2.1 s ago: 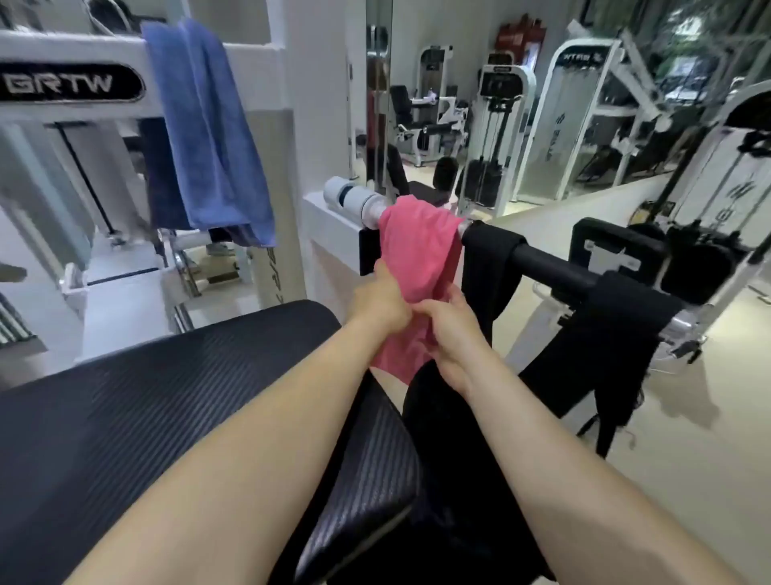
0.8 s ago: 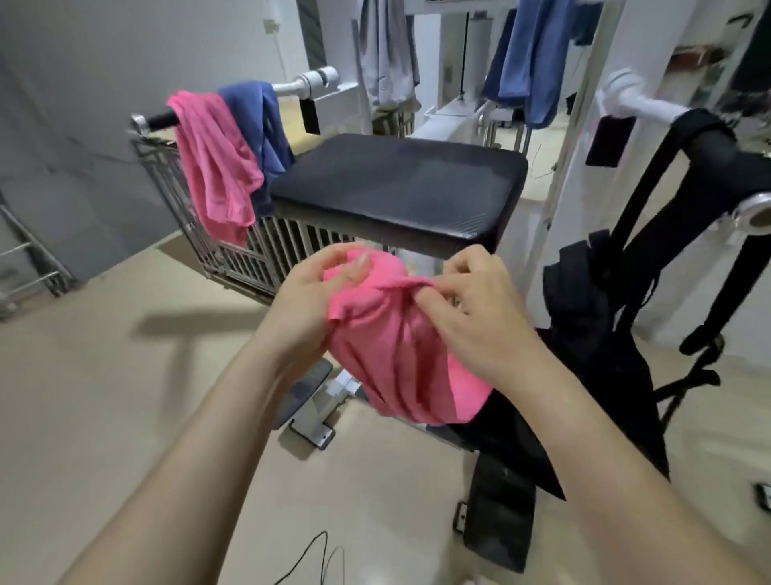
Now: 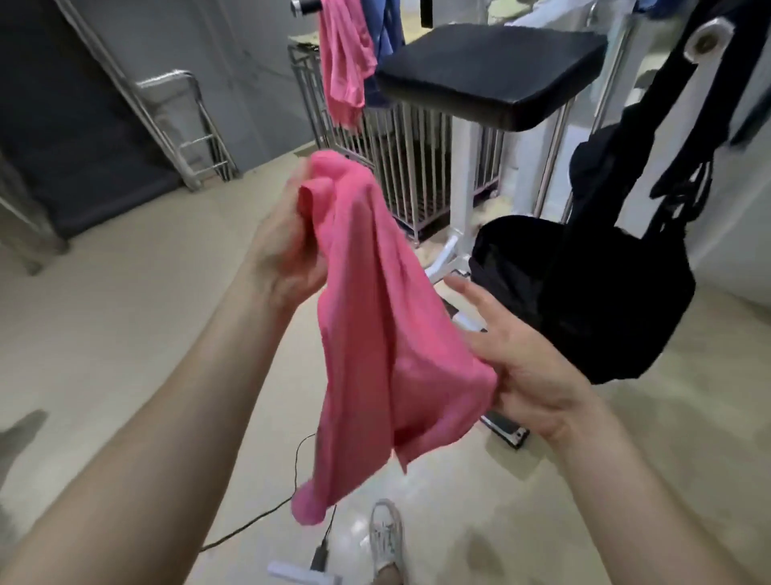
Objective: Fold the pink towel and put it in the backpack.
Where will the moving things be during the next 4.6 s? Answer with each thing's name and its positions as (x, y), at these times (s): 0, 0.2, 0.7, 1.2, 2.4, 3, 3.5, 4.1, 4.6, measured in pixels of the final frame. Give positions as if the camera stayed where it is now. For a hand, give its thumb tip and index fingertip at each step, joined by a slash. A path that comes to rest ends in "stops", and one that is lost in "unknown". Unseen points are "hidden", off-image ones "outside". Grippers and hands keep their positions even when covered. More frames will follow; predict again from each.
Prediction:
pink towel: (383, 338) (388, 435) (385, 428) (378, 479) (250, 439) (347, 234) (315, 186) (248, 148) (248, 98)
left hand: (315, 167)/(347, 174) (321, 359)/(397, 388) (298, 352)/(316, 364) (260, 395)/(266, 366) (239, 404)/(240, 369) (308, 235)/(322, 213) (289, 157)/(291, 163) (235, 127)/(237, 109) (246, 88)/(247, 98)
right hand: (442, 332)/(439, 277) (502, 316)/(449, 318) (516, 401)/(510, 344) (565, 427)/(542, 423) (279, 334)/(274, 331) (364, 200)/(347, 192) (353, 145)/(344, 123) (255, 115)/(247, 108) (260, 84)/(259, 78)

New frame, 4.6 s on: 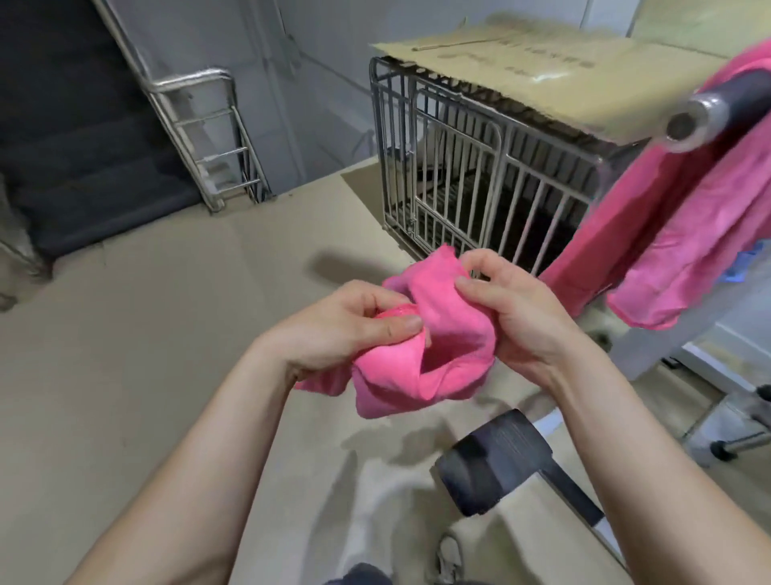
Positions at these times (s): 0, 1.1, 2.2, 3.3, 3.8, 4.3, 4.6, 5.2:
pink towel: (424, 340) (474, 341) outside outside outside outside outside outside
left hand: (427, 321)/(422, 342) (498, 286)/(478, 279) unknown
right hand: (452, 285)/(459, 277) (508, 351)/(481, 304) unknown

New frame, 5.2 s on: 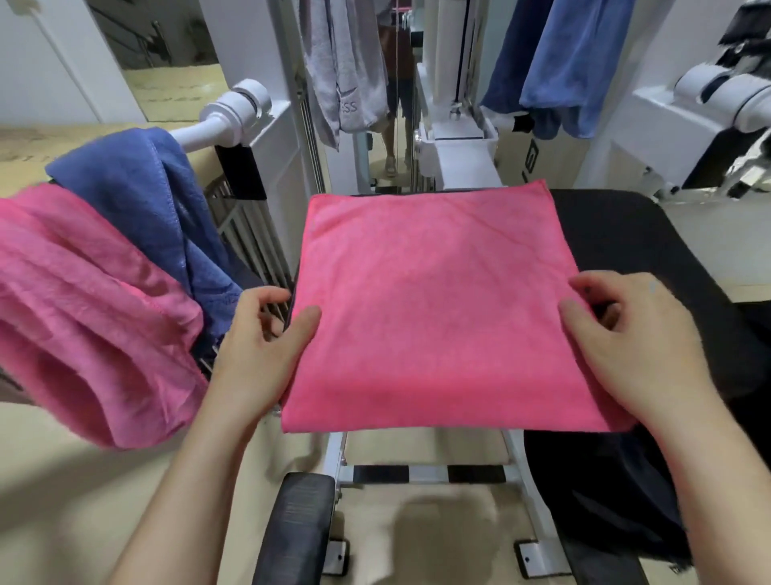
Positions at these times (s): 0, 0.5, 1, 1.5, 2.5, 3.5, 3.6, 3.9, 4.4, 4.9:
pink towel: (440, 308) (465, 331) (492, 355) (421, 261) (431, 272) (457, 310) (462, 315) (468, 316) (498, 380) (512, 327)
left hand: (316, 311)/(294, 304) (295, 372)/(278, 350) (310, 435)/(307, 401) (296, 214)/(297, 234) (340, 260)/(323, 235) (407, 365)/(418, 346) (390, 398)/(425, 384) (406, 391)/(440, 370) (487, 471)/(505, 432) (497, 289)/(511, 271)
right hand: (562, 301)/(562, 280) (631, 384)/(648, 347) (683, 376)/(692, 359) (550, 202)/(552, 214) (518, 241)/(571, 197) (466, 405)/(468, 328) (482, 488)/(477, 376) (556, 406)/(501, 378) (598, 442)/(545, 453) (535, 176)/(487, 253)

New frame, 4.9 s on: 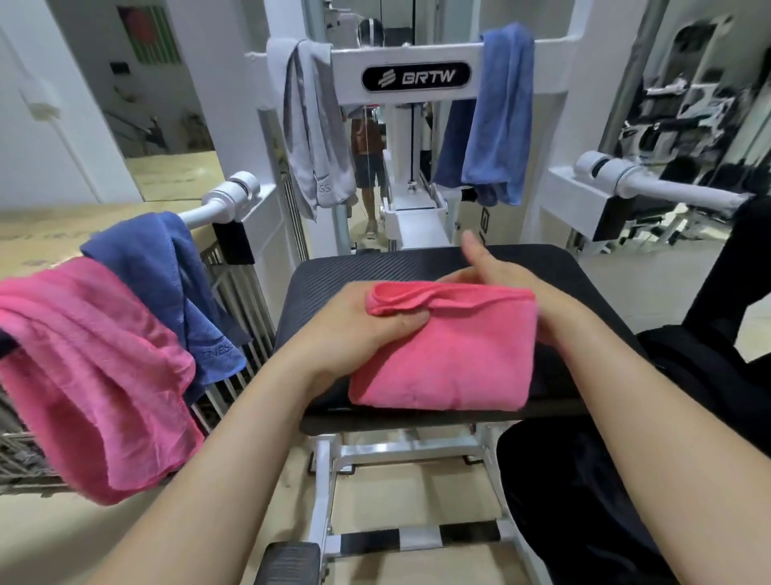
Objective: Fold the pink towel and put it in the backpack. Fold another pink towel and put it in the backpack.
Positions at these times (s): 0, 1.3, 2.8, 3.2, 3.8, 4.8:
pink towel: (448, 347) (453, 360) (611, 483) (618, 458) (572, 503) hidden
black backpack: (651, 458) (651, 458) (687, 453) (691, 462) (685, 477) (482, 468)
left hand: (429, 316)/(439, 303) (409, 328)/(420, 323) (571, 442)/(566, 430) (553, 478)/(559, 453) (554, 505)/(565, 444) (603, 464)/(633, 448)
right hand: (453, 236)/(432, 294) (457, 297)/(446, 282) (620, 481)/(605, 477) (622, 462)/(617, 481) (586, 533)/(583, 516) (619, 412)/(607, 423)

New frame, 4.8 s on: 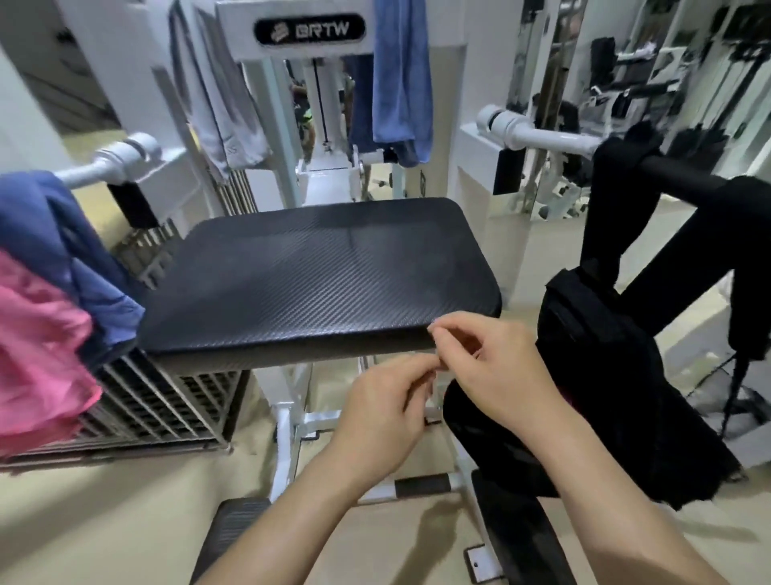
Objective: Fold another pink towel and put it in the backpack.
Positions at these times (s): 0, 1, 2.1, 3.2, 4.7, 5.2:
pink towel: (39, 356) (49, 319) (8, 376) outside outside outside
left hand: (426, 379)/(453, 364) outside outside outside outside outside
right hand: (440, 332)/(432, 344) outside outside outside outside outside

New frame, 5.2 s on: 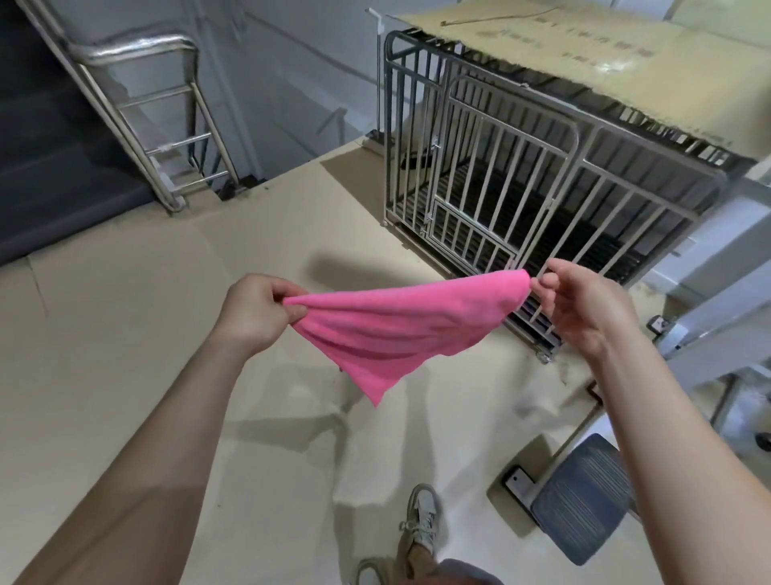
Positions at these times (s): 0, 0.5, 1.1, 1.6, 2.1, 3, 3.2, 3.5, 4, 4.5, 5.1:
pink towel: (404, 326) (428, 470) (757, 546) outside outside outside outside hidden hidden hidden outside
left hand: (302, 313)/(315, 301) (502, 396)/(485, 361) (632, 512)/(663, 505) outside outside unknown
right hand: (549, 275)/(543, 268) (452, 399)/(451, 389) outside outside outside outside outside unknown

